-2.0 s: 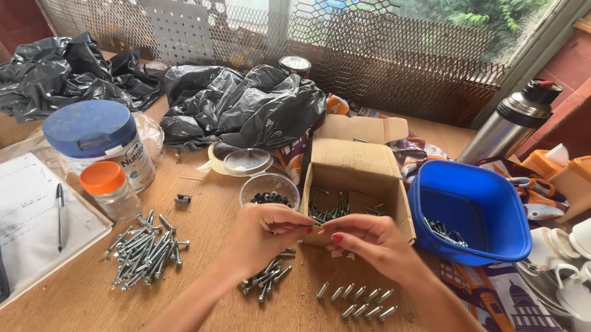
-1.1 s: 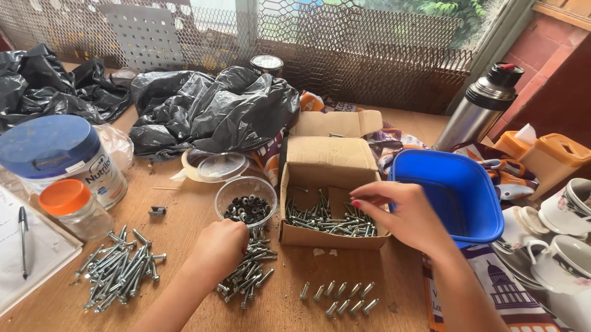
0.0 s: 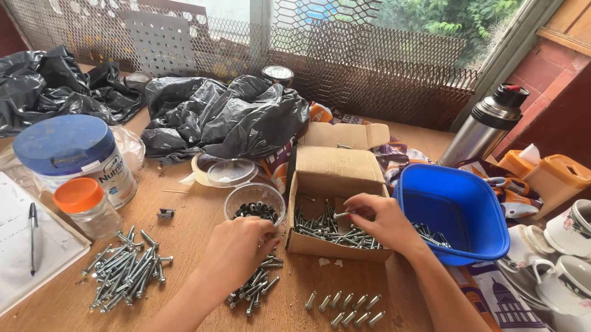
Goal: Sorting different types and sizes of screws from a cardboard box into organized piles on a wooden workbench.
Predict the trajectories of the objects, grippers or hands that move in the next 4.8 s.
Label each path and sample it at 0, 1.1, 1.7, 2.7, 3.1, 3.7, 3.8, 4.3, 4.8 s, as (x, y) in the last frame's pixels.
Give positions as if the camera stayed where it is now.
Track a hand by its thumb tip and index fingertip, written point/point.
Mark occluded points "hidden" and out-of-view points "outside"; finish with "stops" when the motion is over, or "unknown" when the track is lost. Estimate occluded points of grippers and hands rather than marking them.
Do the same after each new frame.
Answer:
silver screw: hidden hidden hidden hidden hidden hidden (344, 238) (337, 229) (332, 266)
left hand: (277, 240)/(273, 237) (222, 248)/(237, 260) (224, 252)/(238, 258) (291, 247)/(286, 241) (291, 252)/(287, 242) (295, 259)/(289, 251) (295, 259)/(289, 251) (302, 254)/(302, 232) (314, 274)/(320, 270)
right hand: (350, 217)/(344, 208) (364, 210)/(358, 204) (353, 241)/(351, 233) (336, 228)/(333, 226) (334, 238)/(339, 248) (352, 245)/(339, 236) (349, 244)/(339, 239) (347, 229)/(343, 222) (349, 272)/(345, 263)

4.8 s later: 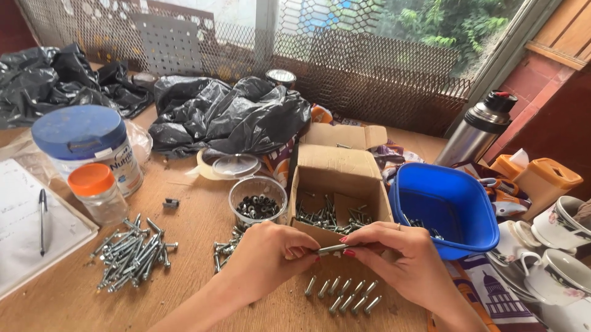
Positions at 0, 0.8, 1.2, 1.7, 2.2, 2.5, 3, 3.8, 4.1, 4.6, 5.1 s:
silver screw: (332, 248) (319, 307) stops
silver screw: hidden hidden hidden hidden (342, 206) (331, 201) (302, 236) hidden hidden hidden hidden
silver screw: hidden hidden hidden hidden hidden hidden hidden hidden hidden (325, 214) (313, 225)
left hand: (315, 257)/(320, 254) (310, 252)/(310, 235) (311, 256)/(310, 239) (304, 252)/(303, 242) (303, 251)/(302, 242) (303, 240)/(302, 231) (300, 241)/(305, 227) (237, 241)/(241, 243) (229, 240)/(241, 247) (288, 238)/(279, 246) (304, 233)/(316, 222)
right hand: (349, 253)/(345, 245) (323, 304)/(331, 307) (354, 240)/(350, 234) (342, 240)/(339, 237) (343, 209)/(343, 207) (340, 196)/(334, 193) (308, 246)/(303, 230) (352, 215)/(346, 210) (352, 227)/(351, 223) (345, 205)/(336, 199) (335, 235)/(328, 223)

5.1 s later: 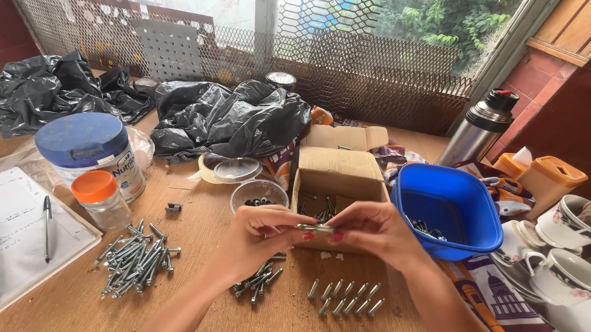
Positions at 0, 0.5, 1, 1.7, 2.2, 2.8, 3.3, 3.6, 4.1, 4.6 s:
silver screw: (315, 228) (324, 260) (310, 308) stops
silver screw: hidden hidden hidden hidden hidden (340, 205) (309, 248) hidden hidden hidden
left hand: (305, 236)/(317, 225) (325, 270)/(317, 264) (307, 249)/(295, 254) (306, 249)/(297, 252) (306, 250)/(293, 256) (303, 241)/(298, 244) (309, 242)/(315, 238) (244, 240)/(253, 256) (244, 247)/(247, 252) (244, 247)/(245, 248)
right hand: (336, 238)/(330, 225) (325, 271)/(320, 257) (312, 308)/(318, 308) (353, 238)/(345, 231) (357, 229)/(351, 221) (352, 213)/(349, 209) (315, 257)/(309, 244) (328, 239)/(323, 228) (356, 221)/(352, 213) (355, 227)/(355, 217)

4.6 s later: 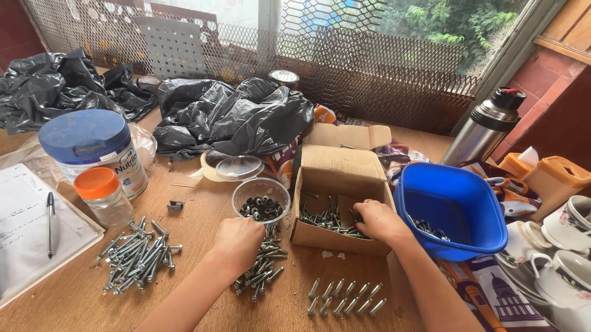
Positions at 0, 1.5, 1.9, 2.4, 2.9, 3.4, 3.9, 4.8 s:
silver screw: hidden (320, 231) (298, 233) hidden hidden hidden hidden hidden
left hand: (246, 245)/(248, 247) (314, 231)/(320, 229) (292, 238)/(301, 232) (243, 237)/(245, 241) (238, 238)/(242, 241) (245, 237)/(245, 238) (307, 222)/(309, 220) (244, 222)/(247, 231)
right hand: (358, 226)/(358, 217) (326, 242)/(322, 231) (330, 234)/(324, 225) (359, 201)/(354, 195) (359, 217)/(354, 215) (360, 217)/(355, 216) (339, 217)/(350, 200) (365, 195)/(361, 188)

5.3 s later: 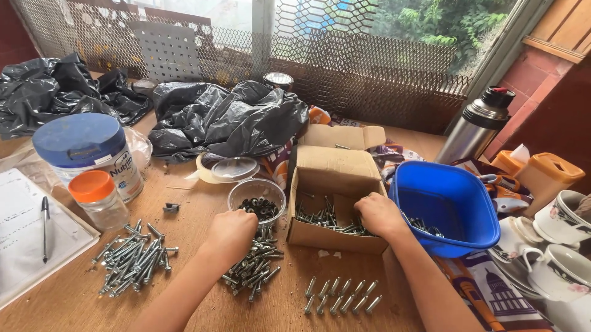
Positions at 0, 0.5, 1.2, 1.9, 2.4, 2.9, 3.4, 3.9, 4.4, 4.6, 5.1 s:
silver screw: hidden hidden (323, 217) (305, 228) hidden hidden hidden hidden hidden hidden hidden
left hand: (238, 235)/(243, 238) (241, 235)/(245, 239) (297, 231)/(298, 222) (293, 234)/(304, 230) (243, 230)/(249, 236) (237, 233)/(241, 237) (235, 237)/(241, 240) (263, 238)/(258, 236) (266, 239)/(267, 235) (267, 239)/(267, 235) (273, 230)/(279, 228)
right hand: (364, 212)/(361, 214) (363, 218)/(361, 219) (337, 219)/(327, 210) (333, 234)/(319, 226) (364, 206)/(351, 195) (356, 206)/(351, 203) (359, 221)/(356, 223) (356, 211)/(347, 207) (355, 218)/(351, 217) (353, 220)/(349, 218) (340, 205)/(336, 201)

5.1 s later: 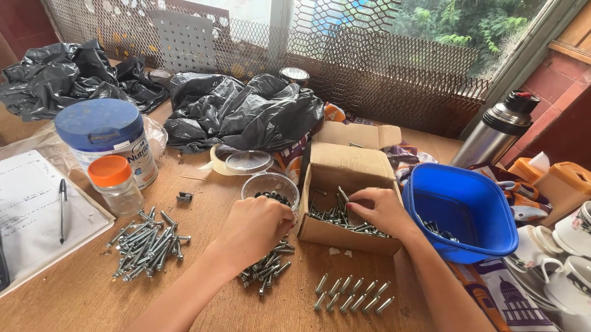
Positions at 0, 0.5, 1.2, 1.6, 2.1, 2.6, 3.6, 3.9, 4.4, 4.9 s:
silver screw: (344, 195) (320, 219) hidden hidden hidden hidden hidden hidden hidden hidden
left hand: (284, 225)/(291, 224) (317, 218)/(321, 209) (282, 216)/(289, 216) (252, 228)/(257, 230) (256, 227)/(256, 226) (282, 220)/(276, 217) (291, 200)/(299, 189) (276, 225)/(284, 226) (262, 228)/(264, 228) (258, 231)/(263, 229)
right hand: (351, 204)/(347, 200) (325, 231)/(318, 225) (360, 204)/(351, 195) (356, 201)/(350, 193) (331, 193)/(330, 192) (332, 197)/(337, 193) (309, 200)/(299, 194) (321, 192)/(314, 191) (321, 197)/(315, 193) (326, 193)/(323, 195)

